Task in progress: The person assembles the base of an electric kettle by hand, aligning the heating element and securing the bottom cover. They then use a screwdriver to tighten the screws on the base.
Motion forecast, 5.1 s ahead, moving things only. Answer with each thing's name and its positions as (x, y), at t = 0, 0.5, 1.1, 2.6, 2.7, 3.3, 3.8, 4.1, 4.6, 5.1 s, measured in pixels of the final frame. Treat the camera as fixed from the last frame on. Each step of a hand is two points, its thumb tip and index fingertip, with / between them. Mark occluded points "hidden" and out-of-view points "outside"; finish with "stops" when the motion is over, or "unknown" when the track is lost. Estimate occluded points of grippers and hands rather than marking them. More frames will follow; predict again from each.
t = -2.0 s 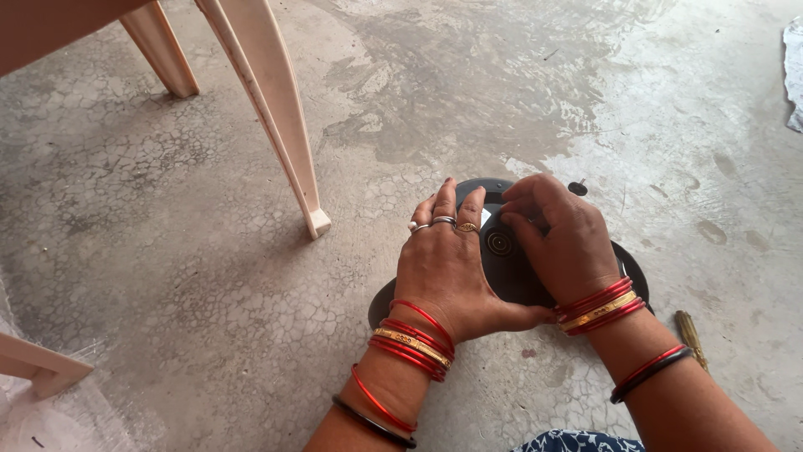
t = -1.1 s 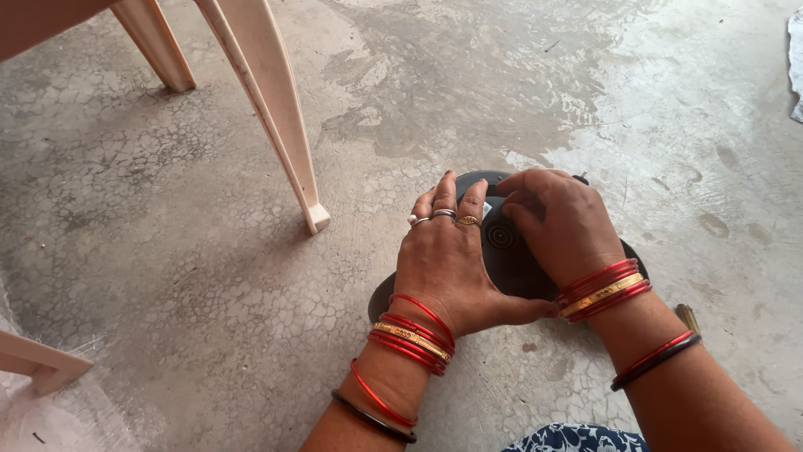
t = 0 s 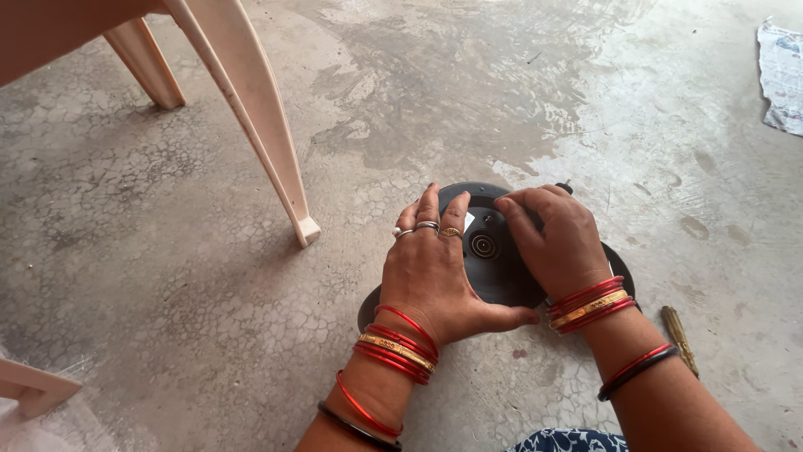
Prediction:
left hand: (529, 322)/(452, 192) (528, 318)/(450, 191) (529, 319)/(451, 191) (530, 322)/(453, 194) (531, 322)/(454, 194) (531, 321)/(454, 194) (532, 324)/(455, 194) (530, 323)/(454, 195) (521, 336)/(450, 189) (514, 326)/(451, 187)
right hand: (502, 202)/(505, 199) (489, 217)/(490, 209) (484, 221)/(497, 216) (483, 220)/(499, 217) (487, 220)/(494, 206) (491, 223)/(493, 216) (509, 221)/(492, 217) (508, 219)/(494, 213) (487, 223)/(494, 213) (490, 222)/(490, 212)

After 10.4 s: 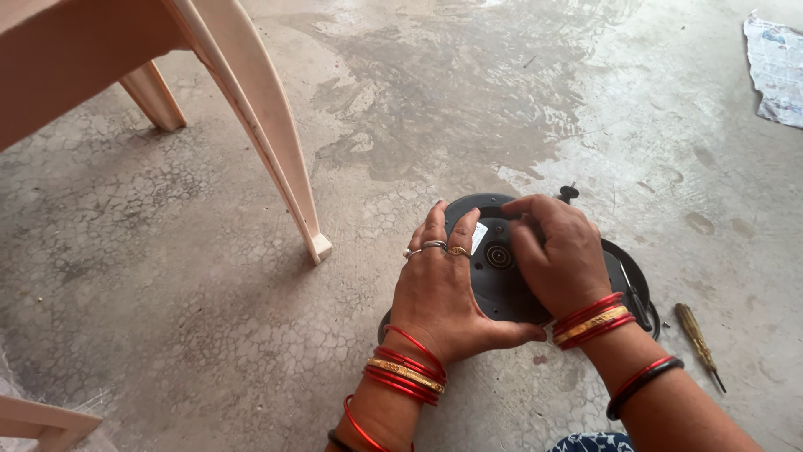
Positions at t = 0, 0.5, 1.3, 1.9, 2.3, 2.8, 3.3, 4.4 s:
right hand: (517, 221)/(511, 210) (521, 231)/(502, 224) (508, 236)/(503, 227) (517, 223)/(516, 213) (508, 229)/(510, 221) (502, 231)/(508, 230) (501, 231)/(513, 228) (517, 217)/(520, 216)

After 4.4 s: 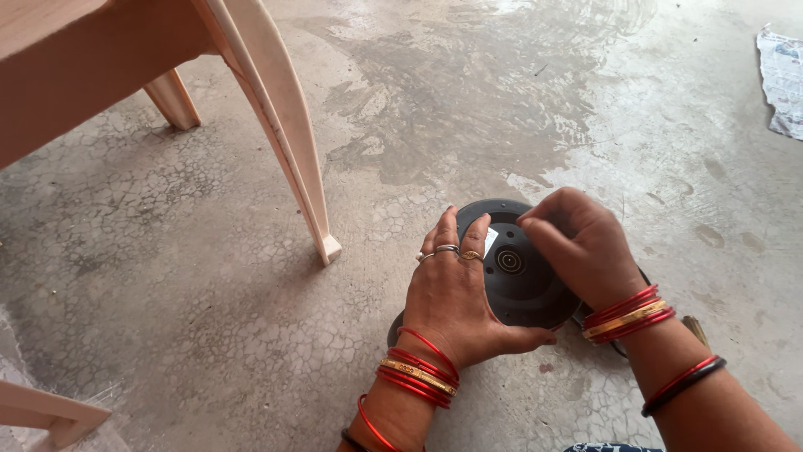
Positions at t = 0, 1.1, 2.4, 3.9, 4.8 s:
left hand: (548, 343)/(473, 214) (544, 352)/(480, 215) (462, 256)/(444, 203) (454, 239)/(435, 200) (447, 236)/(432, 206)
right hand: (527, 221)/(530, 221) (541, 220)/(537, 218) (526, 225)/(524, 221) (522, 220)/(521, 215) (510, 226)/(512, 221)

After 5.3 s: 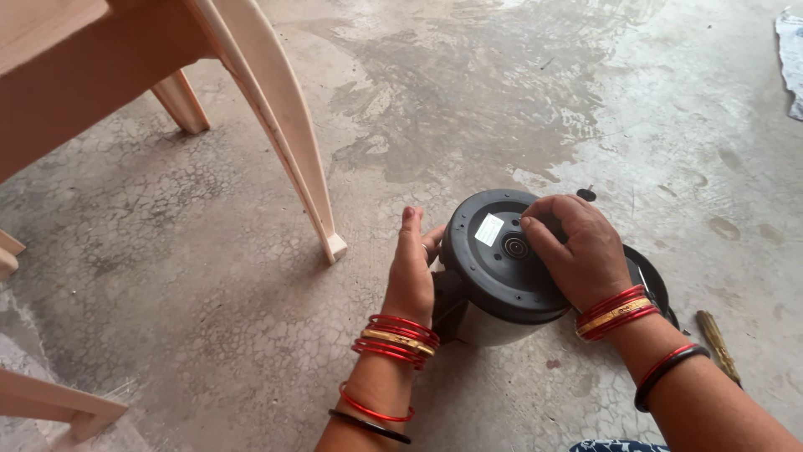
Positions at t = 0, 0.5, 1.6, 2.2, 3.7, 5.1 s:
left hand: (403, 213)/(420, 214) (464, 233)/(444, 210) (453, 235)/(459, 211) (435, 213)/(458, 204) (495, 262)/(462, 203) (534, 339)/(465, 199)

